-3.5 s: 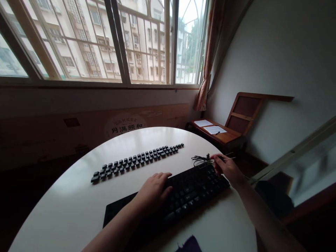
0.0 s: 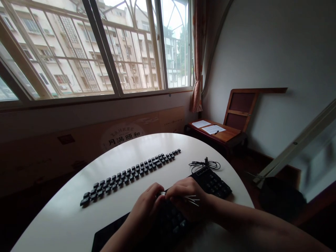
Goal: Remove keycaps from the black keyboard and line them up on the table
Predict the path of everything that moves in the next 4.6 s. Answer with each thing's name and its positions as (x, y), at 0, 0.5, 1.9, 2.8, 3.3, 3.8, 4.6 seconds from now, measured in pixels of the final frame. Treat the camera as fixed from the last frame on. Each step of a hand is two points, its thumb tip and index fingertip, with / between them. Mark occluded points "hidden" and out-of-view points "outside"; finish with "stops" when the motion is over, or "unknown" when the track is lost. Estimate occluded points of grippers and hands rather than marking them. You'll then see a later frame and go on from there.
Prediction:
wire keycap puller: (180, 195) (179, 198) (170, 207) hidden hidden hidden (220, 161)
black keycap: (159, 194) (160, 192) hidden (178, 156) (176, 155) (176, 154) (178, 151)
left hand: (164, 194)/(163, 197) (164, 192)/(163, 196) (165, 195)/(163, 204) (160, 199)/(157, 207) (161, 200)/(157, 209) (161, 200)/(158, 209) (165, 203)/(166, 199)
right hand: (172, 202)/(166, 203) (171, 201)/(165, 200) (165, 202)/(163, 194) (180, 158)/(178, 157) (179, 158)/(176, 157) (177, 157)/(175, 156) (215, 160)/(212, 164)

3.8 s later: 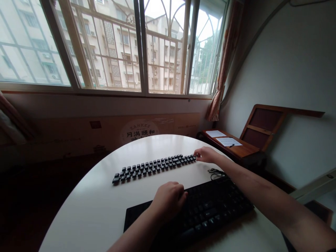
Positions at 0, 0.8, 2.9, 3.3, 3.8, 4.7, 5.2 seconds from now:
wire keycap puller: hidden (247, 171) (262, 183) (209, 195) (202, 185) (207, 181) (192, 193)
black keycap: hidden hidden hidden (190, 188) (185, 179) (182, 182) (192, 171)
left hand: (185, 194)/(181, 201) (189, 197)/(189, 194) (189, 197)/(190, 196) (192, 189)/(191, 187) (186, 182)/(187, 179) (185, 180)/(183, 186) (191, 184)/(190, 189)
right hand: (197, 159)/(195, 157) (242, 169)/(237, 172) (251, 178)/(246, 179) (210, 197)/(205, 199) (197, 187)/(192, 189) (202, 180)/(198, 182) (192, 188)/(185, 184)

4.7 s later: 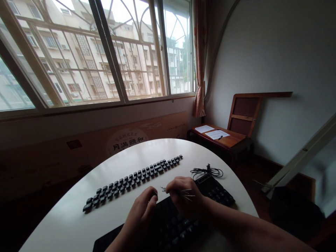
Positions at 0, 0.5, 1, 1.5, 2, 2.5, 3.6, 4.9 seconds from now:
wire keycap puller: (177, 192) (164, 209) (165, 208) hidden hidden hidden (238, 172) (229, 179)
black keycap: (155, 197) (169, 180) (179, 169) (186, 160) (181, 160) (181, 159) hidden hidden
left hand: (157, 194)/(158, 201) (161, 199)/(164, 203) (161, 199)/(167, 200) (160, 201)/(164, 203) (161, 203)/(163, 207) (161, 203)/(163, 208) (168, 216)/(171, 207) outside/(188, 210)
right hand: (172, 192)/(167, 196) (164, 202)/(155, 199) (162, 203)/(157, 199) (187, 162)/(186, 160) (184, 164)/(181, 161) (183, 163)/(181, 160) (224, 175)/(224, 173) (219, 175)/(222, 180)

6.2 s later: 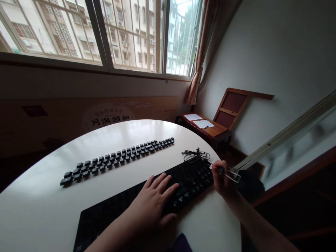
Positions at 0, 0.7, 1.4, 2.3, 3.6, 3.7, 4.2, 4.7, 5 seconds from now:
wire keycap puller: hidden (201, 209) (184, 187) hidden hidden hidden (189, 129) (160, 164) (156, 168)
black keycap: hidden (179, 190) hidden (174, 141) (175, 144) stops
left hand: (174, 217)/(179, 185) (172, 196)/(175, 190) (164, 189)/(168, 183) (157, 187)/(157, 188) (157, 187)/(156, 192) (158, 187)/(156, 192) (157, 187)/(156, 192) (154, 188)/(152, 182) (153, 187)/(147, 181)

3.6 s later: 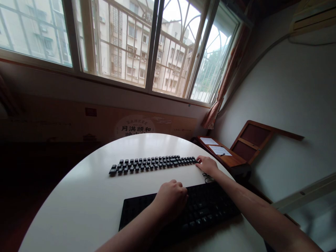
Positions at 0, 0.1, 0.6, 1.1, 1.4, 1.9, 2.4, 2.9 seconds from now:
wire keycap puller: hidden hidden (217, 150) (196, 172) (189, 177) (188, 176) (191, 177) (192, 173)
left hand: (185, 196)/(182, 201) (185, 196)/(183, 200) (184, 196)/(182, 201) (181, 196)/(179, 191) (180, 195)/(173, 188) (177, 197)/(168, 194) unknown
right hand: (197, 164)/(197, 162) (197, 164)/(197, 161) (216, 144)/(211, 148) (197, 171)/(189, 177) (187, 176)/(184, 183) (186, 173)/(185, 181) (188, 175)/(188, 180) (189, 170)/(189, 178)

